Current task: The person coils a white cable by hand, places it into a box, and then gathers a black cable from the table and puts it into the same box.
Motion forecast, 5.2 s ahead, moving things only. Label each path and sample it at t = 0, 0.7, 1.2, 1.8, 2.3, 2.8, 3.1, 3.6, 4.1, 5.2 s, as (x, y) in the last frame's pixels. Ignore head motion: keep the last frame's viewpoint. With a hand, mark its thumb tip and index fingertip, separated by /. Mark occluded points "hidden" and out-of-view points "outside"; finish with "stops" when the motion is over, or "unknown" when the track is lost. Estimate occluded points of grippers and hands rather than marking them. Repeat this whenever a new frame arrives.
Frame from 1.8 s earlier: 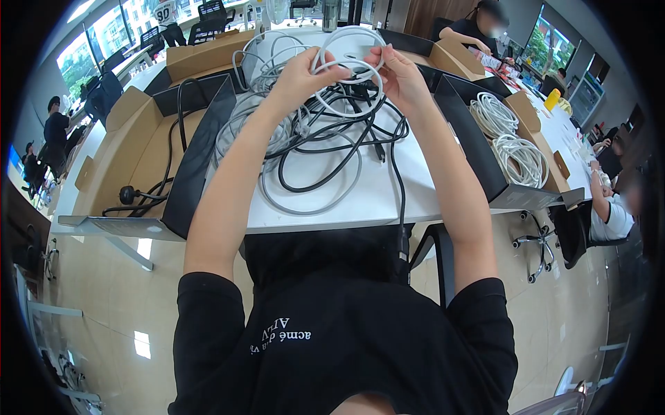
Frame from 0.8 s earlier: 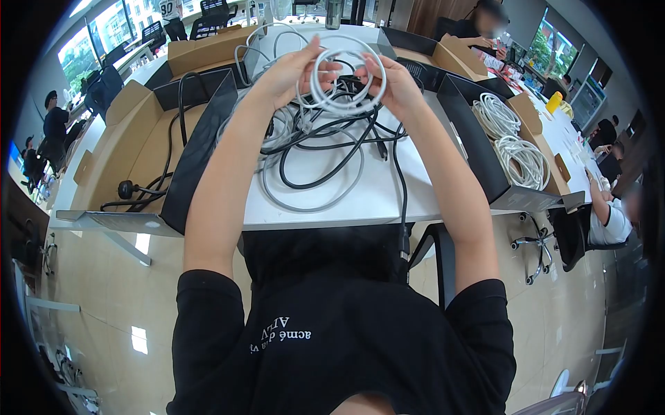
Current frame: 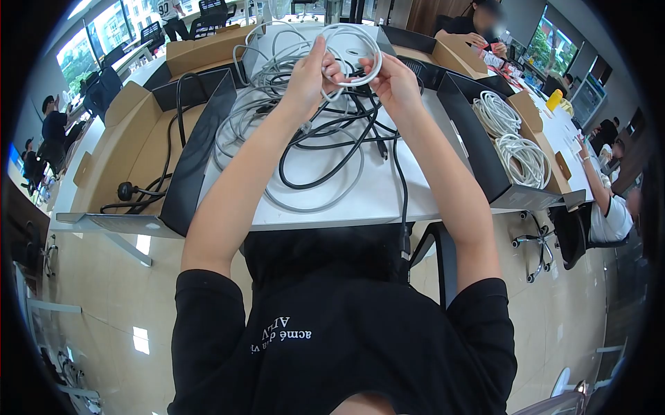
white cable: (349, 58) (347, 51) (332, 51) (346, 72) (347, 82) (347, 72) (357, 67) (361, 71) (356, 85) (361, 72)
left hand: (315, 38)/(324, 65) (331, 48)/(352, 71) (299, 37)/(319, 57) (366, 74)/(340, 61) (366, 73)/(318, 29) (361, 62)/(340, 45) (349, 56)/(349, 63) (361, 65)/(349, 78) (372, 81)/(353, 81) (359, 69)/(357, 73)
right hand: (383, 52)/(370, 53) (370, 58)/(363, 63) (339, 73)/(338, 84) (345, 92)/(345, 76) (339, 98)/(342, 88) (347, 78)/(354, 72) (375, 50)/(371, 59) (356, 68)/(366, 56) (355, 80)/(344, 72) (363, 64)/(357, 68)

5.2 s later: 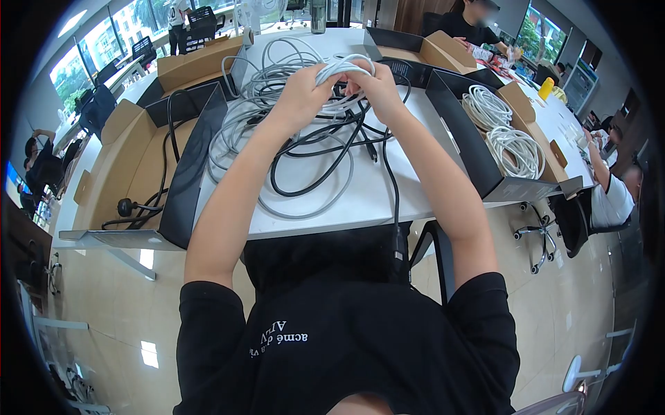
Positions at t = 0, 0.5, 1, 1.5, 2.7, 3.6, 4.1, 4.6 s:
white cable: (344, 77) (340, 88) (364, 70) (348, 79) (335, 72) (348, 76) (341, 82) (357, 74)
left hand: (342, 75)/(340, 79) (341, 86)/(338, 84) (361, 77)/(369, 79) (342, 78)/(334, 75) (331, 68)/(322, 82) (345, 71)/(344, 71) (341, 84)/(333, 83) (344, 80)/(339, 87)
right hand: (345, 69)/(341, 73) (344, 84)/(343, 85) (373, 57)/(375, 67) (350, 77)/(355, 81) (339, 73)/(345, 58) (357, 55)/(359, 67) (346, 74)/(353, 72) (367, 64)/(368, 65)

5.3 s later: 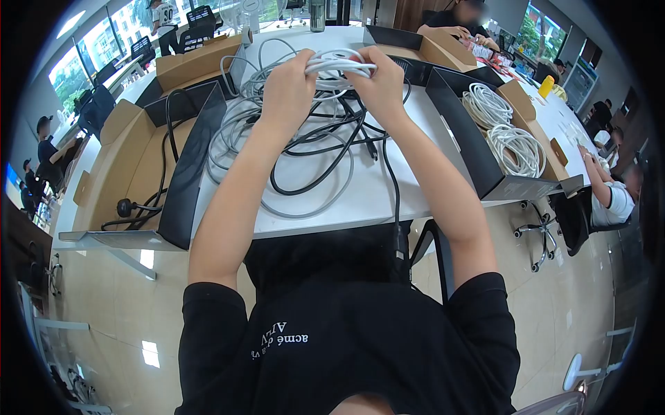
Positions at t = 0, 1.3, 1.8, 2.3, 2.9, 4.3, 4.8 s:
white cable: (339, 71) (336, 78) (348, 71) (344, 72) (376, 58) (364, 72) (451, 45)
black cable: (329, 141) (329, 141) (329, 141) (329, 141) (329, 141) (329, 141) (337, 128)
tangled gray cables: (253, 123) (253, 123) (253, 123) (253, 123) (253, 123) (253, 123) (279, 146)
left hand: (313, 71)/(314, 60) (321, 78)/(318, 75) (341, 76)/(342, 80) (336, 75)/(331, 60) (323, 66)/(307, 78) (358, 92)/(323, 50) (298, 88)/(266, 68)
right hand: (346, 66)/(355, 61) (344, 76)/(351, 68) (354, 65)/(355, 71) (352, 63)/(369, 76) (387, 43)/(397, 61) (369, 54)/(361, 49) (466, 36)/(464, 49)

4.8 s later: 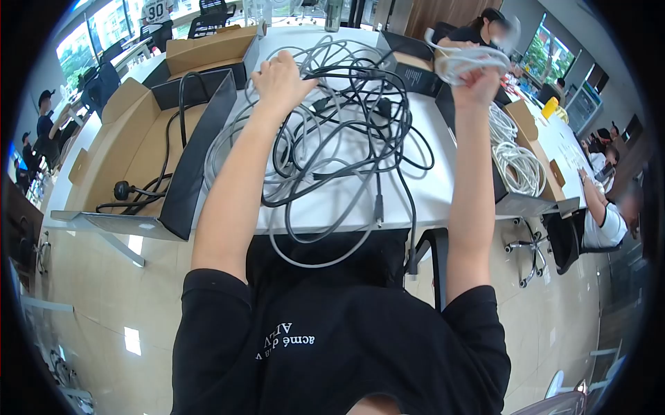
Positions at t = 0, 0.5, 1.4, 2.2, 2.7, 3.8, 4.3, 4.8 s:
white cable: (471, 62) (397, 92) (365, 99) (380, 82) (372, 79) (366, 84) (343, 55) (337, 66)
black cable: (351, 130) (357, 160) stops
left hand: (314, 85)/(284, 62) (371, 114)/(375, 54) (320, 25)/(356, 48) (396, 85)/(399, 86) (382, 68)/(375, 78) (372, 60)/(354, 82) (310, 17)/(307, 50) (328, 27)/(325, 58)
right hand: (486, 55)/(482, 68) (390, 63)/(383, 72) (367, 75)/(369, 76) (393, 50)/(386, 58) (384, 56)/(389, 72) (376, 64)/(371, 66) (325, 123)/(323, 121) (330, 109)/(327, 102)

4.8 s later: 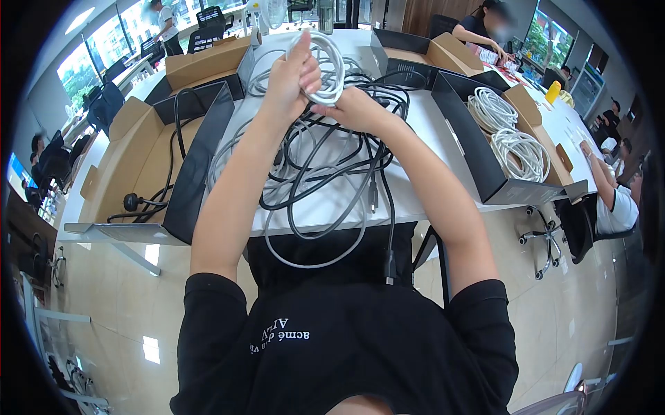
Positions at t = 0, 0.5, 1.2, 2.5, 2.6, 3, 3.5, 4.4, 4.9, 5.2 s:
white cable: (319, 68) (360, 81) (320, 60) (345, 87) (342, 88) (322, 81) (283, 71) (317, 74) (351, 75) (312, 68)
left hand: (301, 33)/(303, 62) (384, 108)/(355, 104) (341, 61)/(333, 74) (343, 59)/(329, 86) (335, 58)/(323, 85) (295, 51)/(292, 76) (250, 54)/(259, 77) (302, 44)/(302, 78) (363, 82)/(362, 91) (281, 46)/(293, 72)
right hand: (319, 111)/(317, 105) (337, 115)/(330, 106) (342, 79)/(339, 77) (346, 63)/(353, 76) (343, 64)/(351, 77) (373, 50)/(339, 64) (328, 80)/(314, 72) (335, 84)/(333, 71) (342, 80)/(337, 81) (347, 57)/(339, 58)

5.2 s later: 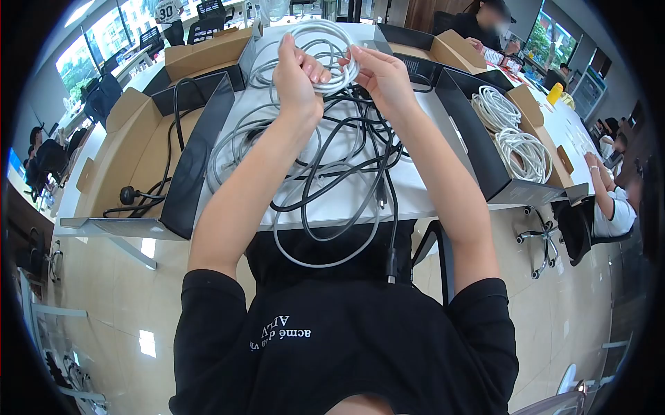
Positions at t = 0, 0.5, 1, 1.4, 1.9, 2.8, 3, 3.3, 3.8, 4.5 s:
white cable: (323, 58) (316, 69) (321, 67) (337, 80) (360, 65) (486, 106) (480, 103) (486, 106) (496, 108) (496, 108)
black cable: (348, 151) (348, 151) (348, 151) (348, 151) (348, 151) (360, 142) (361, 144) (363, 144) (360, 138) (341, 115)
tangled gray cables: (270, 143) (270, 143) (270, 143) (270, 143) (270, 143) (270, 143) (270, 143) (270, 143) (270, 143) (279, 132)
left hand: (287, 35)/(299, 63) (294, 47)/(300, 71) (294, 44)/(294, 68) (334, 51)/(329, 76) (383, 94)/(360, 88) (374, 133)/(366, 115) (374, 134)/(366, 116) (374, 131)/(366, 115) (355, 109)/(343, 100) (302, 93)/(292, 94)
right hand: (355, 49)/(346, 51) (349, 70)/(345, 47) (361, 57)/(355, 54) (344, 74)/(342, 80) (367, 56)/(375, 60) (478, 96)/(488, 104) (481, 88)/(480, 91) (486, 97)/(487, 93) (409, 61)/(411, 45) (367, 92)/(370, 86)

